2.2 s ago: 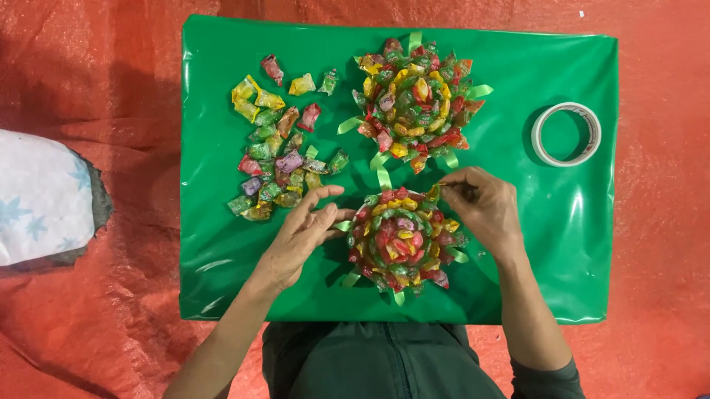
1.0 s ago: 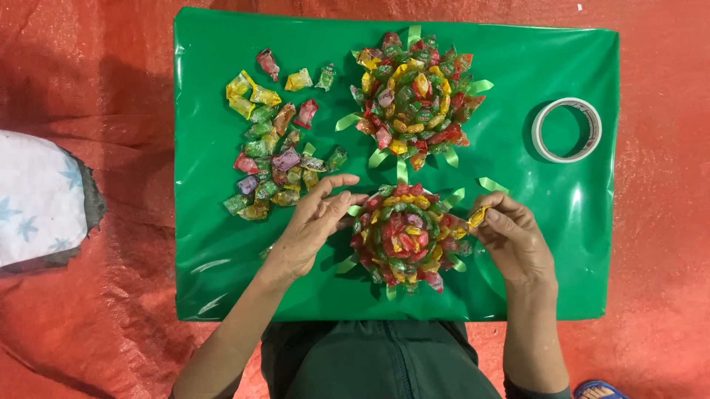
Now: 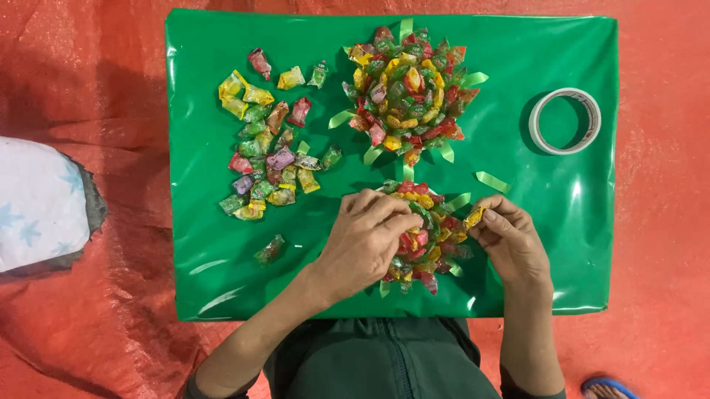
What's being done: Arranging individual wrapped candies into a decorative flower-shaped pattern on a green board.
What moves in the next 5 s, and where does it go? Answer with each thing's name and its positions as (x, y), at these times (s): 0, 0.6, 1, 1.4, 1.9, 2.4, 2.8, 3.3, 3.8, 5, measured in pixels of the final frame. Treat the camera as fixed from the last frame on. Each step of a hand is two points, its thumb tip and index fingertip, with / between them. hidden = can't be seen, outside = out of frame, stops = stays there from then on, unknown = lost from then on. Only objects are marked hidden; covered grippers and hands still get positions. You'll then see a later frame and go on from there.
yellow wrapped candy: (474, 217) (473, 217) (474, 217) (470, 223) (484, 222) (410, 170) (394, 173) (391, 181) (388, 185) (387, 188)
left hand: (399, 229)/(419, 225) (412, 237)/(417, 224) (337, 198)/(350, 173) (342, 203)/(346, 173) (354, 185)/(365, 160) (376, 191)/(392, 188) (372, 189)/(390, 199) (378, 198)/(382, 220) (376, 193)/(384, 214) (356, 209)/(372, 169)
right hand: (486, 213)/(481, 211) (486, 212)/(481, 210) (486, 214)/(481, 209) (483, 218)/(479, 215) (495, 222)/(497, 215) (415, 166)/(417, 159) (397, 163)/(395, 157) (394, 174)/(391, 166) (390, 176)/(387, 171) (389, 182)/(384, 180)

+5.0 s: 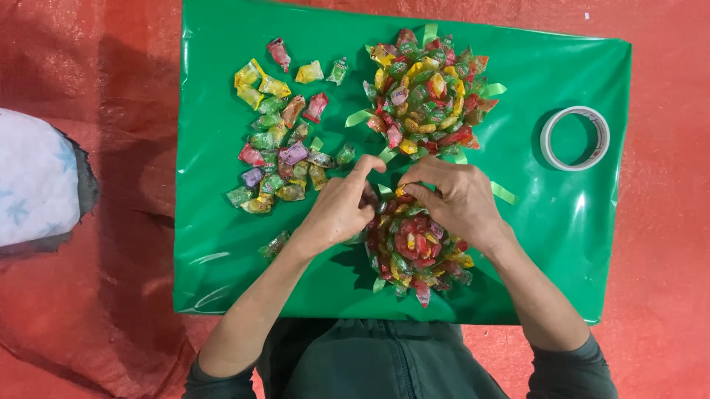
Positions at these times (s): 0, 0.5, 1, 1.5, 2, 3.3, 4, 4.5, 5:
left hand: (366, 209)/(385, 170) (368, 208)/(374, 189) (369, 207)/(374, 186) (363, 202)/(378, 178) (394, 191)/(392, 183) (396, 186)/(399, 190) (391, 187)/(390, 184) (385, 183)/(389, 168) (386, 182)/(392, 170)
right hand: (404, 184)/(399, 182) (403, 183)/(402, 190) (404, 186)/(403, 191) (470, 212)/(462, 199) (477, 265)/(471, 252) (465, 243)/(464, 230) (465, 222)/(461, 209) (478, 215)/(472, 207) (495, 258)/(491, 247)

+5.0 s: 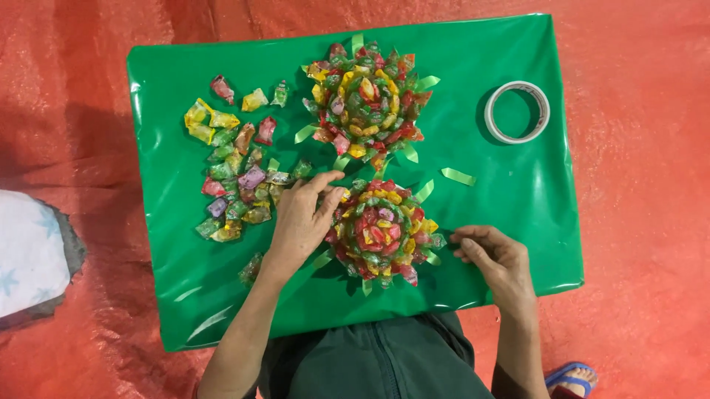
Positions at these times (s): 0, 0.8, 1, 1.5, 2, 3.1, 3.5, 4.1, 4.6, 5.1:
yellow wrapped candy: (344, 194) (338, 204) (338, 204) (338, 204) (339, 220) (337, 218) (343, 212) hidden hidden hidden
left hand: (340, 187)/(347, 175) (325, 200)/(329, 181) (326, 211)/(328, 188) (328, 211)/(329, 186) (332, 220)/(333, 196) (338, 221)/(332, 219) (345, 217)/(344, 212) (346, 215)/(349, 210) (347, 213)/(341, 205) (344, 211)/(342, 201)
right hand: (463, 240)/(458, 230) (445, 207)/(436, 199) (439, 205)/(436, 196) (429, 210)/(429, 201) (453, 208)/(446, 197) (447, 215)/(442, 201) (438, 219)/(433, 203) (440, 220)/(439, 198) stops

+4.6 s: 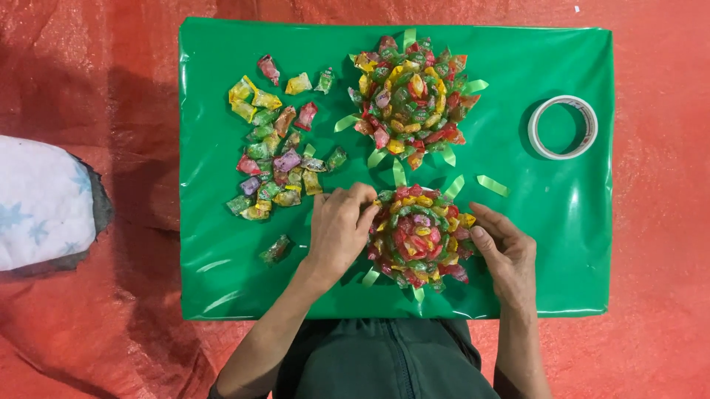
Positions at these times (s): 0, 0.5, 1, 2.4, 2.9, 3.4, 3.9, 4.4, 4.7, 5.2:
left hand: (376, 208)/(372, 200) (376, 206)/(375, 195) (382, 197)/(385, 197) (378, 208)/(372, 205) (382, 195)/(383, 187) (376, 208)/(377, 195) (376, 214)/(373, 214) (379, 204)/(376, 207) (372, 205)/(371, 188) (367, 211)/(365, 188)
right hand: (472, 228)/(473, 205) (475, 227)/(474, 204) (472, 226)/(472, 204) (476, 228)/(472, 203) (484, 276)/(487, 231) (494, 255)/(497, 216) (489, 253)/(495, 217) (486, 255)/(493, 217) (488, 258)/(493, 220) (480, 245)/(486, 207)

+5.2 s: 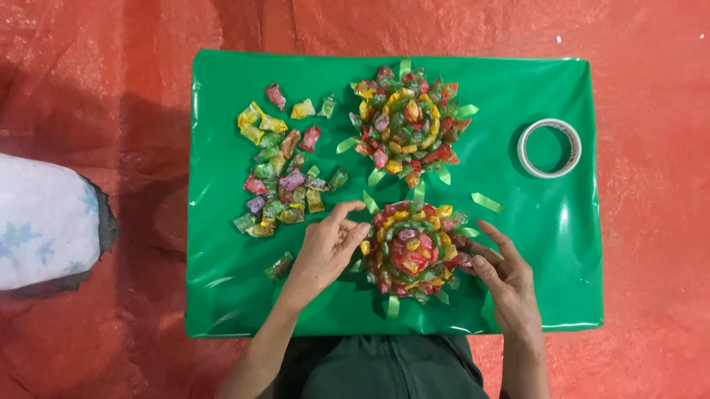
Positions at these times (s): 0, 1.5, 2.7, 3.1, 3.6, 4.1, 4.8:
candy flower with red center: (412, 250) (408, 242) (417, 246) (417, 246) (417, 246) (424, 253) (459, 265)
light green ribbon piece: (487, 203) (487, 203) (487, 203) (487, 203) (487, 203) (487, 203) (511, 204)
left hand: (367, 227)/(366, 206) (280, 167)/(291, 158) (360, 218)/(351, 183) (350, 107)/(338, 92) (336, 211)/(333, 183) (355, 237)/(347, 207) (392, 258)/(383, 228)
right hand: (476, 259)/(480, 223) (480, 258)/(478, 228) (494, 244)/(494, 211) (513, 181)/(507, 155) (511, 250)/(503, 220) (494, 259)/(492, 225) (501, 212)/(507, 202)

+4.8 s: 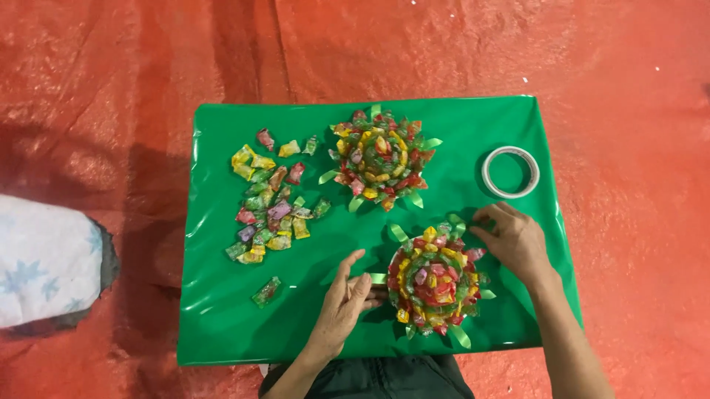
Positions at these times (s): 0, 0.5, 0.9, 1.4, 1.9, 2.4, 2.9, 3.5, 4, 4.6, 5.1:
light green ribbon piece: (479, 223) (461, 205) (454, 206) (422, 203) (385, 200) (339, 195) hidden hidden hidden (268, 249) (271, 251)
pile of wrapped candies: (271, 201) (271, 201) (271, 201) (271, 201) (271, 201) (271, 201) (270, 206) (260, 235) (259, 234) (253, 241) (259, 234)
left hand: (367, 275)/(362, 250) (370, 279)/(367, 254) (372, 284)/(372, 259) (371, 276)/(375, 255) (368, 273)/(372, 249) (354, 278)/(354, 252) (245, 262)/(221, 242) (220, 227)/(206, 203) (274, 154)/(281, 149) (265, 172)/(271, 168) (377, 253)/(379, 232)
right hand: (472, 231)/(476, 221) (476, 214)/(474, 206) (454, 207)/(459, 205) (459, 205)/(456, 203) (468, 201)/(460, 200) (328, 181)/(326, 170) (292, 147)/(286, 145) (271, 198)/(266, 194) (280, 227)/(276, 222) (278, 243)/(274, 237) (541, 238)/(520, 232)

